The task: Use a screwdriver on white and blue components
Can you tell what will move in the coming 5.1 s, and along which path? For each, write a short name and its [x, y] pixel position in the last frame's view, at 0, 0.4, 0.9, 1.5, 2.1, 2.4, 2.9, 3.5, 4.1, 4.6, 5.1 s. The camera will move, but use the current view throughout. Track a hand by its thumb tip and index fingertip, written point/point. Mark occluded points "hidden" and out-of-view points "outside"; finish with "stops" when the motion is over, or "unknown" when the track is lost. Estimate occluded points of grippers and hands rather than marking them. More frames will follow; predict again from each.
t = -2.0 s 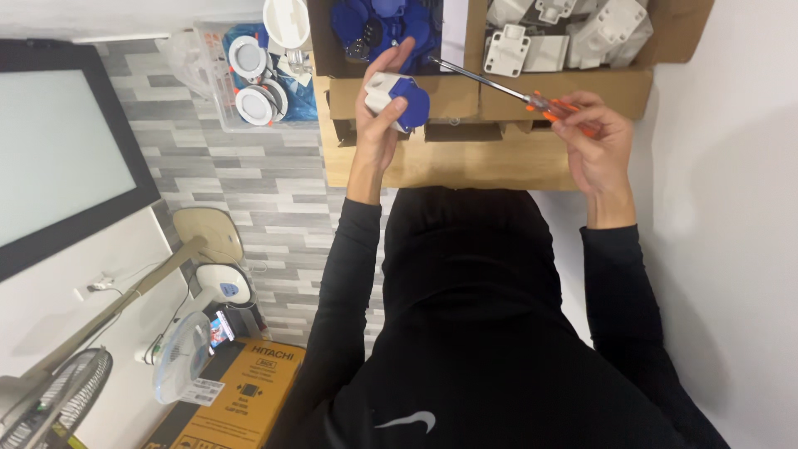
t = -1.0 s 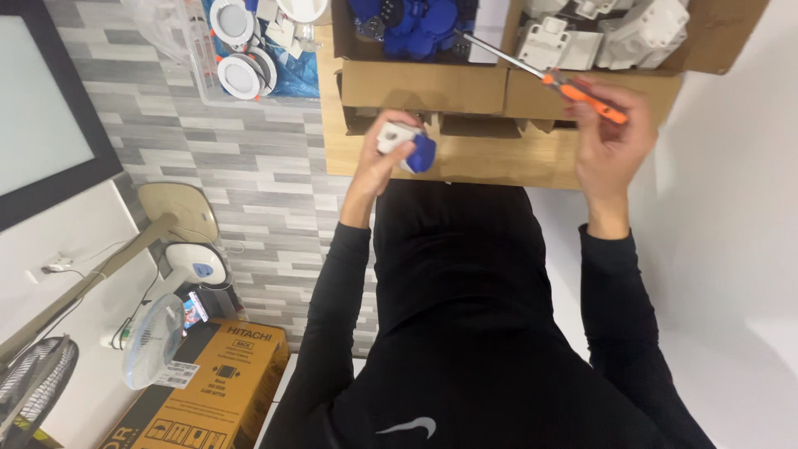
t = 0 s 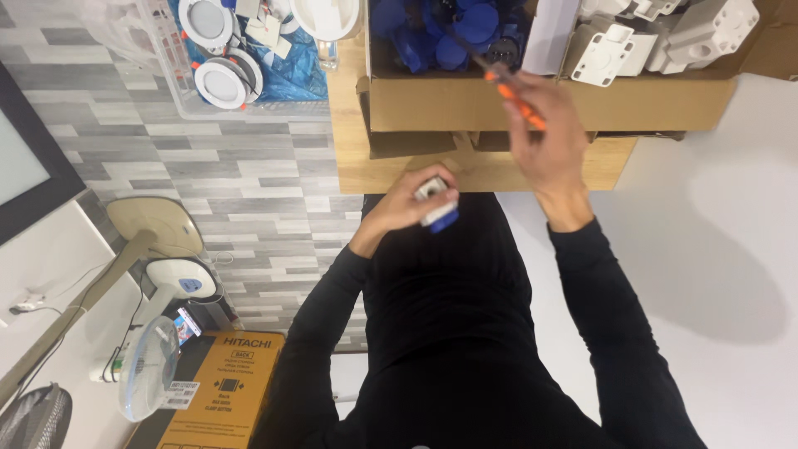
orange-handled screwdriver: [499, 80] [584, 27] [570, 54] [643, 101] [511, 11] [504, 17] [569, 170] [504, 224] [668, 255] [733, 285] [738, 287]
white socket with blue cap: [438, 206] [460, 81] [487, 78] [472, 108] [431, 183] [412, 225] [392, 233] [412, 204] [433, 211] [507, 270] [547, 298]
small metal screw: hidden hidden hidden hidden hidden hidden hidden hidden [497, 202] [530, 231] [541, 245]
left hand: [455, 195]/[455, 191] [480, 59]/[477, 27] [519, 46]/outside [495, 64]/[488, 9] [446, 158]/[457, 150] [439, 199]/[449, 191] [404, 191]/[426, 178] [411, 164]/[435, 170] [416, 195]/[436, 183] [511, 297]/[504, 241] [563, 321]/[556, 289]
right hand: [511, 104]/[513, 86] [608, 6]/outside [555, 40]/outside [711, 96]/[676, 83] [519, 28]/[535, 7] [510, 32]/[521, 11] [612, 199]/[628, 176] [534, 236]/[541, 218] [757, 291]/[765, 263] outside outside

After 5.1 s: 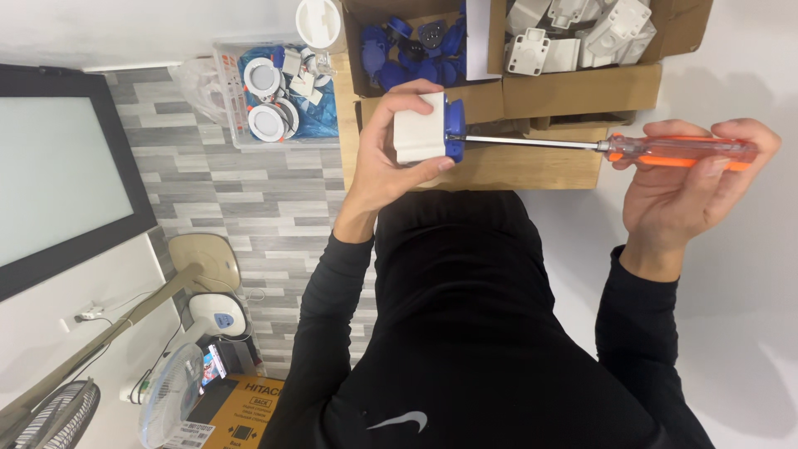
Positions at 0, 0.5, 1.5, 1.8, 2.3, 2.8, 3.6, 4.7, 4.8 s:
orange-handled screwdriver: [614, 147] [597, 147] [566, 141] [566, 137] [565, 141] [565, 142] [566, 137] [548, 137] [549, 136]
white socket with blue cap: [428, 128] [431, 133] [424, 124] [421, 122] [424, 121] [427, 123] [425, 119] [415, 119] [414, 119]
small metal screw: [455, 137] [455, 143] [449, 133] [446, 131] [448, 132] [451, 133] [448, 129] [440, 129] [438, 129]
left hand: [451, 160]/[428, 114] [453, 162]/[440, 118] [445, 149]/[435, 106] [444, 146]/[432, 104] [446, 144]/[433, 104] [449, 146]/[438, 108] [447, 142]/[434, 103] [436, 137]/[424, 101] [435, 138]/[422, 102]
right hand: [719, 152]/[718, 135] [656, 143]/[664, 138] [633, 119]/[603, 124] [606, 140]/[613, 130] [607, 134]/[605, 133] [610, 126]/[600, 133] [599, 148]/[612, 136] [582, 143]/[585, 133] [579, 150]/[588, 142]

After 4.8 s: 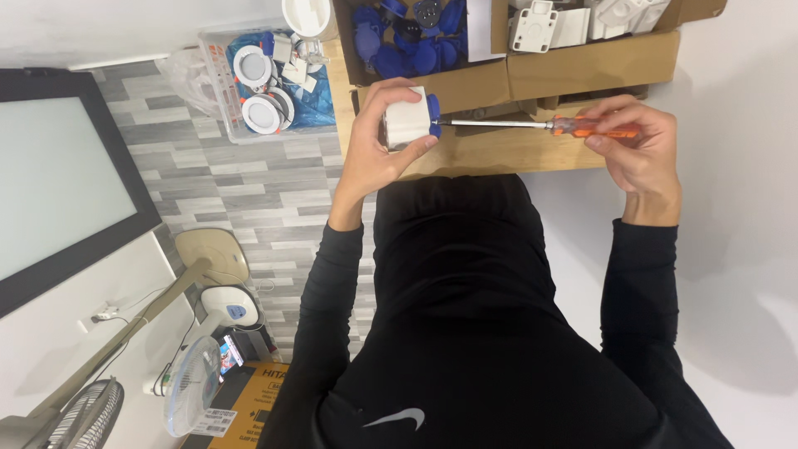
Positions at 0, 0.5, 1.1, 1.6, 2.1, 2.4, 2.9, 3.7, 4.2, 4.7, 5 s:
orange-handled screwdriver: [555, 125] [546, 122] [496, 141] [518, 139] [571, 146] [589, 159] [589, 159] [583, 161] [576, 163] [575, 164] [583, 159]
white socket with blue cap: [411, 118] [393, 154] [416, 173] [401, 164] [412, 160] [416, 161] [421, 166] [419, 160] [429, 157] [438, 154] [448, 155]
small metal screw: [438, 122] [433, 115] [419, 139] [417, 133] [445, 140] [451, 152] [453, 153] [446, 162] [453, 165] [456, 162] [463, 162]
left hand: [435, 137]/[419, 101] [403, 171]/[402, 119] [416, 171]/[418, 127] [397, 173]/[398, 127] [436, 189]/[403, 126] [448, 185]/[415, 134] [453, 181]/[438, 146] [449, 170]/[444, 148] [455, 175]/[458, 152] [460, 173]/[470, 145] [466, 174]/[481, 146]
right hand: [587, 138]/[596, 129] [575, 137]/[587, 133] [513, 156]/[521, 146] [547, 147]/[555, 133] [633, 149]/[632, 139] [662, 165]/[662, 151] [662, 165]/[662, 152] [651, 159]/[651, 148] [621, 164]/[631, 154] [631, 142]/[614, 149] [618, 169]/[634, 158]

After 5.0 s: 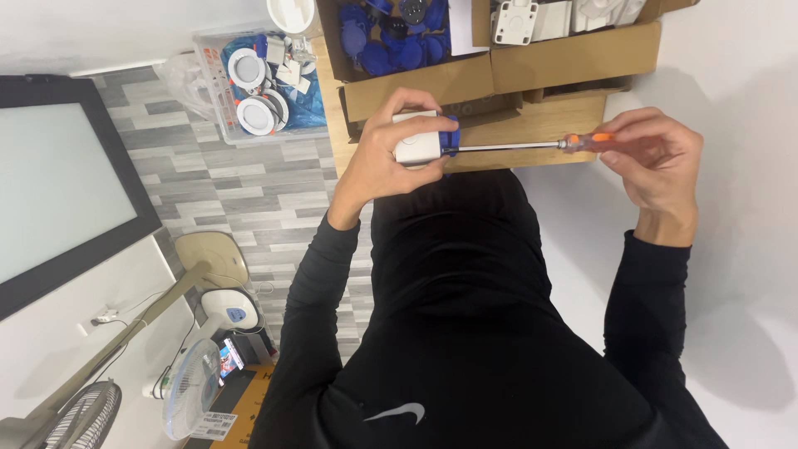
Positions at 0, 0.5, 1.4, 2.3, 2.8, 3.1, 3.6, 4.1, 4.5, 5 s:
orange-handled screwdriver: [565, 143] [573, 146] [595, 131] [581, 124] [526, 130] [510, 136] [500, 141] [499, 140] [498, 135] [484, 118]
white socket with blue cap: [425, 138] [439, 136] [473, 124] [460, 130] [410, 147] [399, 155] [396, 159] [396, 157] [392, 156] [395, 166]
small metal screw: [446, 150] [457, 148] [484, 138] [473, 142] [429, 149] [419, 155] [414, 157] [412, 154] [410, 144] [401, 120]
left hand: [445, 158]/[457, 128] [458, 155]/[469, 125] [493, 141]/[502, 111] [479, 144]/[484, 116] [429, 149]/[432, 130] [416, 157]/[418, 137] [412, 162]/[413, 143] [411, 159]/[413, 143] [406, 148]/[406, 138] [405, 144]/[407, 129]
right hand: [600, 153]/[615, 140] [617, 137]/[609, 135] [631, 142]/[641, 123] [619, 107]/[619, 107] [565, 105]/[558, 118] [534, 137]/[543, 117] [524, 141]/[531, 124] [527, 136]/[529, 127] [526, 135]/[532, 127] [508, 123]/[515, 115]

